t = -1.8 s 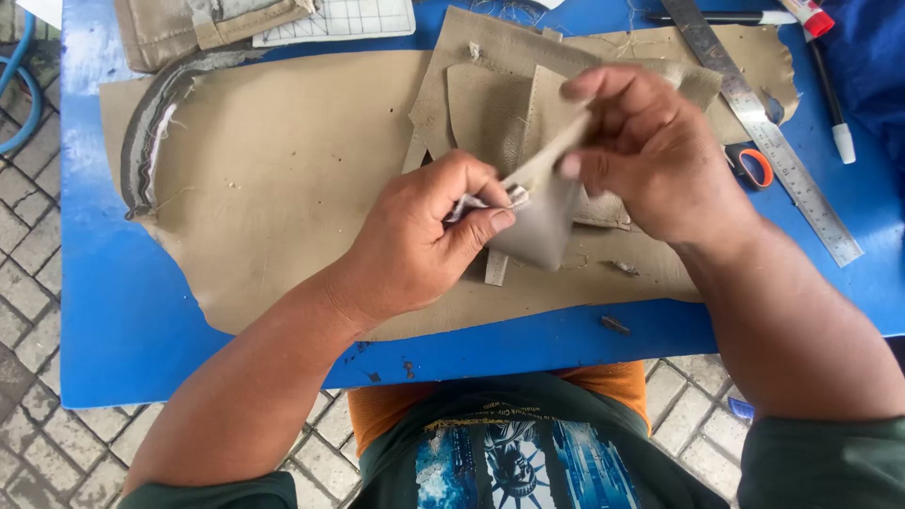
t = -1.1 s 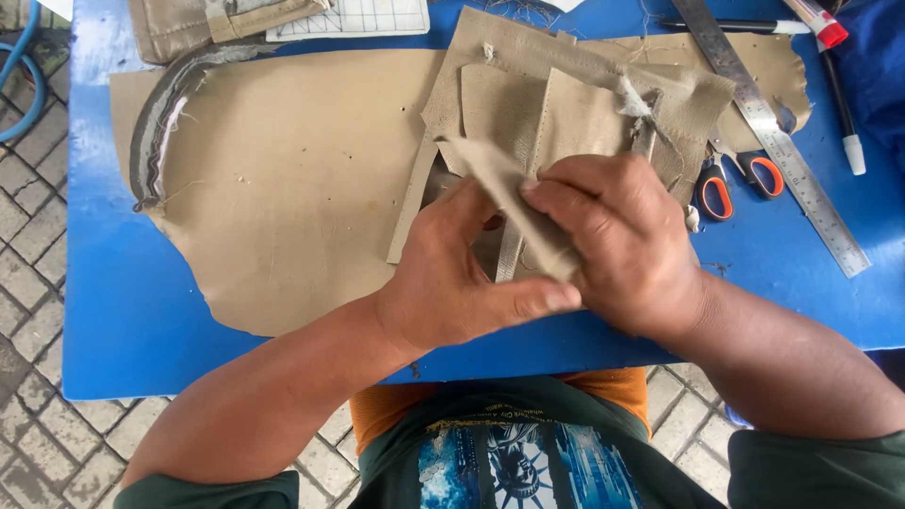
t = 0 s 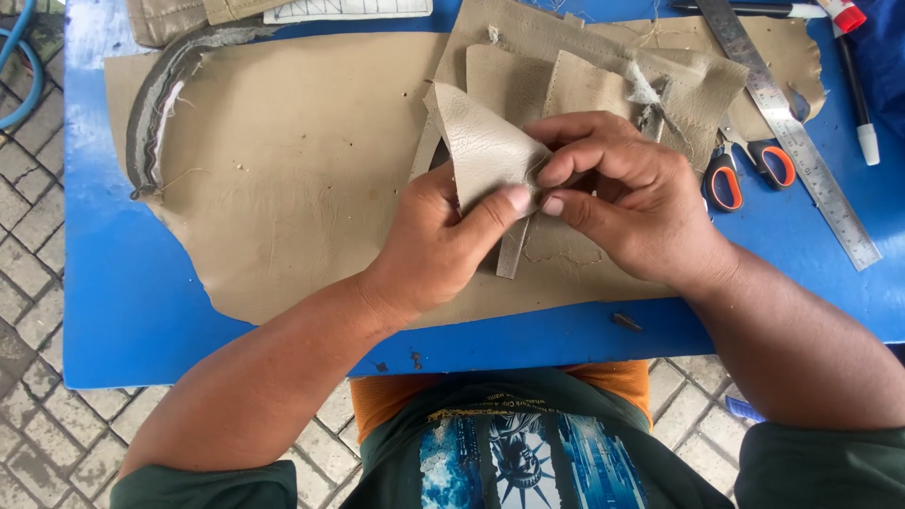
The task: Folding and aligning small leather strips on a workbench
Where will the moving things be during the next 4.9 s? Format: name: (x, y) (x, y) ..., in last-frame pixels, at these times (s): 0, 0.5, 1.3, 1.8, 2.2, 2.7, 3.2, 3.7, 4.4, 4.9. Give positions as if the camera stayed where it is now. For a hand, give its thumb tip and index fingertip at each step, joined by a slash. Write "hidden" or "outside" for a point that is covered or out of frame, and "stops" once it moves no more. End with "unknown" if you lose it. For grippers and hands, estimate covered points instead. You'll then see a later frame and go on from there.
small tan leather piece with pale edge strip: (495, 158) (517, 165) (516, 151) (498, 144) (508, 145) (529, 121) (559, 122) (550, 125) (522, 98) (502, 124)
left hand: (521, 192)/(524, 189) (521, 215)/(518, 201) (519, 204)/(523, 183) (507, 191)/(500, 194) (518, 197)/(507, 202) (520, 205)/(536, 154) (534, 219)/(543, 146) (509, 216)/(539, 162) (500, 177)/(495, 165) (524, 169)/(531, 179)
right hand: (546, 206)/(546, 183) (568, 182)/(562, 190) (558, 185)/(555, 181) (584, 169)/(581, 169) (583, 186)/(587, 175) (546, 192)/(547, 186) (622, 203)/(601, 210) (592, 190)/(582, 190) (674, 105)/(671, 100) (560, 157)/(574, 151)

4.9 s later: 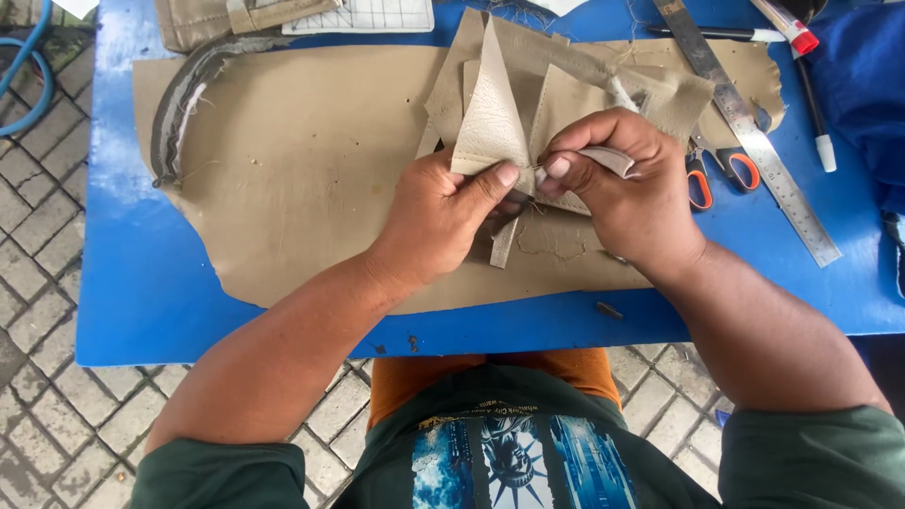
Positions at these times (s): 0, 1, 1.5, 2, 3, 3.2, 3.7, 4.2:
small tan leather piece with pale edge strip: (495, 130) (511, 146) (494, 157) (488, 148) (495, 153) (497, 155) (492, 164) (501, 173)
left hand: (513, 169)/(520, 181) (535, 237)/(518, 222) (506, 195)/(485, 213) (509, 208)/(502, 216) (513, 221)/(496, 232) (515, 223)/(494, 238) (524, 216)/(502, 232) (538, 219)/(536, 223)
right hand: (545, 160)/(557, 155) (565, 173)/(563, 172) (543, 207)/(542, 190) (544, 203)/(534, 203) (539, 203)/(538, 210) (549, 207)/(547, 214) (547, 200)/(539, 194) (558, 202)/(559, 213)

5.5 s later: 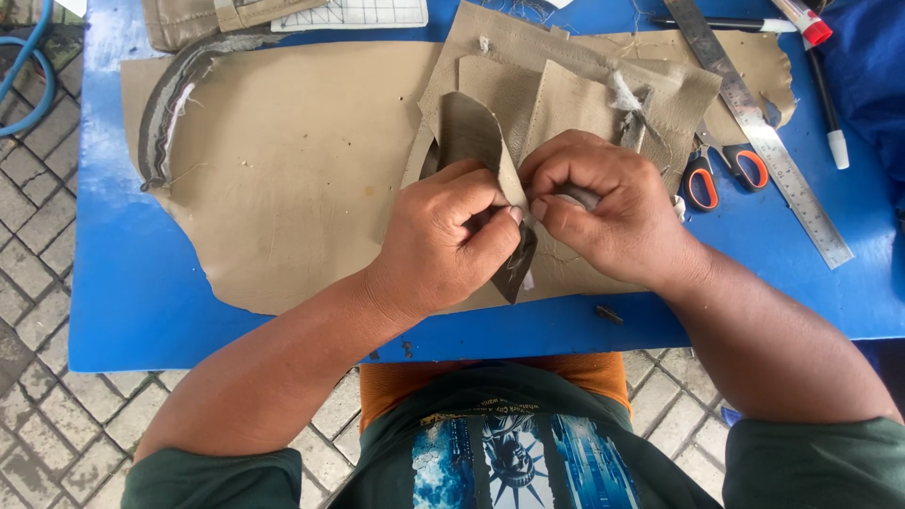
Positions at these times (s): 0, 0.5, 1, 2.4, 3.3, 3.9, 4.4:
small tan leather piece with pale edge strip: (489, 167) (499, 173) (503, 176) (512, 168) (490, 160) (495, 158) (501, 170)
left hand: (506, 205)/(505, 220) (502, 208)/(504, 214) (499, 211)/(493, 224) (513, 203)/(502, 215) (510, 208)/(509, 214) (516, 195)/(504, 211) (511, 190)/(480, 221)
right hand: (545, 201)/(538, 210) (519, 215)/(535, 216) (601, 183)/(598, 182) (535, 187)/(539, 180) (546, 192)/(537, 194) (540, 192)/(539, 184) (536, 193)/(531, 191)

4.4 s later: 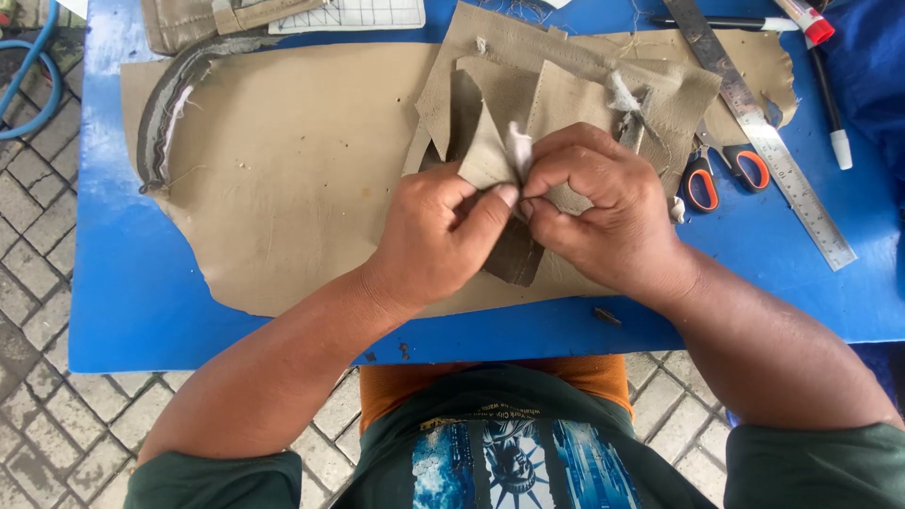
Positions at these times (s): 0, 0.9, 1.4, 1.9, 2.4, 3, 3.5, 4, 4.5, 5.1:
left hand: (508, 192)/(477, 224) (500, 179)/(475, 222) (501, 182)/(510, 211) (515, 197)/(467, 238) (514, 208)/(499, 221) (526, 217)/(518, 222) (530, 218)/(513, 224) (514, 207)/(499, 217) (518, 209)/(508, 229) (525, 207)/(523, 212)
right hand: (533, 196)/(528, 194) (556, 168)/(551, 177) (548, 198)/(565, 179) (542, 193)/(556, 172) (548, 195)/(541, 199) (552, 204)/(555, 213) (555, 202)/(552, 212) (575, 196)/(570, 204) (558, 209)/(552, 208) (566, 198)/(545, 193)

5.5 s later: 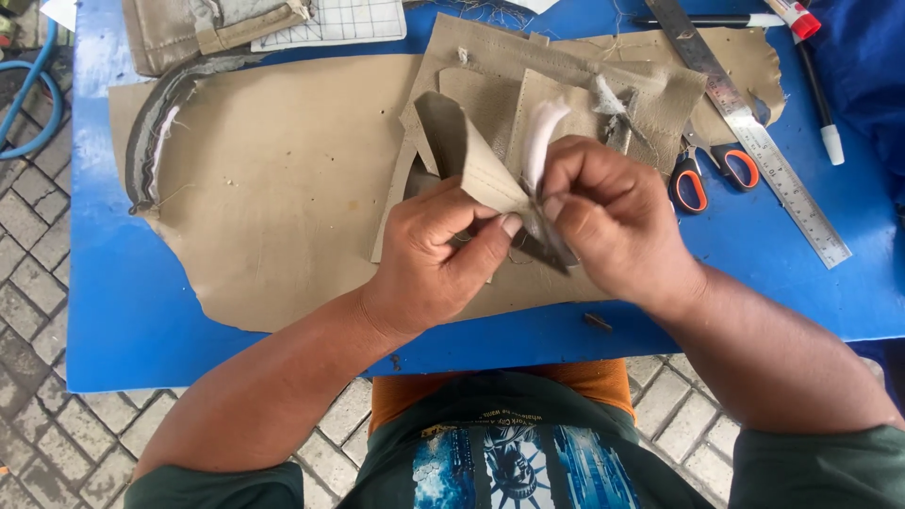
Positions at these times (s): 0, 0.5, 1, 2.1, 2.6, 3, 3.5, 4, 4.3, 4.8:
small tan leather piece with pale edge strip: (489, 178) (474, 189) (466, 181) (499, 172) (491, 159) (492, 163) (495, 176) (482, 195) (510, 157) (502, 229)
left hand: (513, 222)/(505, 228) (501, 210)/(482, 240) (498, 215)/(497, 218) (500, 223)/(499, 229) (490, 210)/(477, 227) (487, 199)/(471, 222) (471, 196)/(453, 216) (428, 172)/(433, 203) (492, 194)/(484, 147) (489, 210)/(498, 187)
right hand: (551, 198)/(554, 213) (528, 198)/(533, 205) (521, 209)/(525, 192) (569, 198)/(547, 164) (542, 179)/(540, 176) (531, 188)/(530, 184) (537, 192)/(535, 192) (534, 188)/(534, 195) (573, 100)/(531, 108) (525, 199)/(533, 150)

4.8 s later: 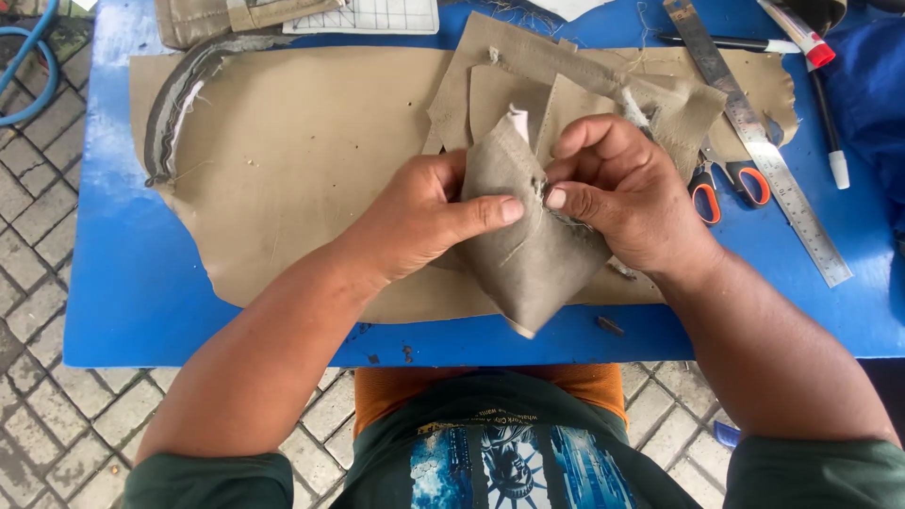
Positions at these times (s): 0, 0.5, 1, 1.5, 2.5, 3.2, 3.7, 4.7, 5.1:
small tan leather piece with pale edge strip: (526, 229) (520, 239) (524, 206) (522, 199) (506, 212) (521, 216) (528, 210) (519, 209) (516, 190)
left hand: (517, 208)/(523, 188) (514, 206)/(463, 232) (505, 187)/(448, 226) (493, 176)/(450, 219) (495, 186)/(448, 220) (504, 194)/(462, 230) (503, 192)/(469, 222) (495, 180)/(462, 217) (487, 170)/(448, 211)
right hand: (550, 200)/(562, 153) (545, 187)/(549, 195) (583, 180)/(593, 157) (630, 111)/(622, 113) (541, 188)/(541, 186) (585, 172)/(586, 175) (606, 174)/(595, 180) (568, 240)/(565, 247) (569, 205)/(581, 119)

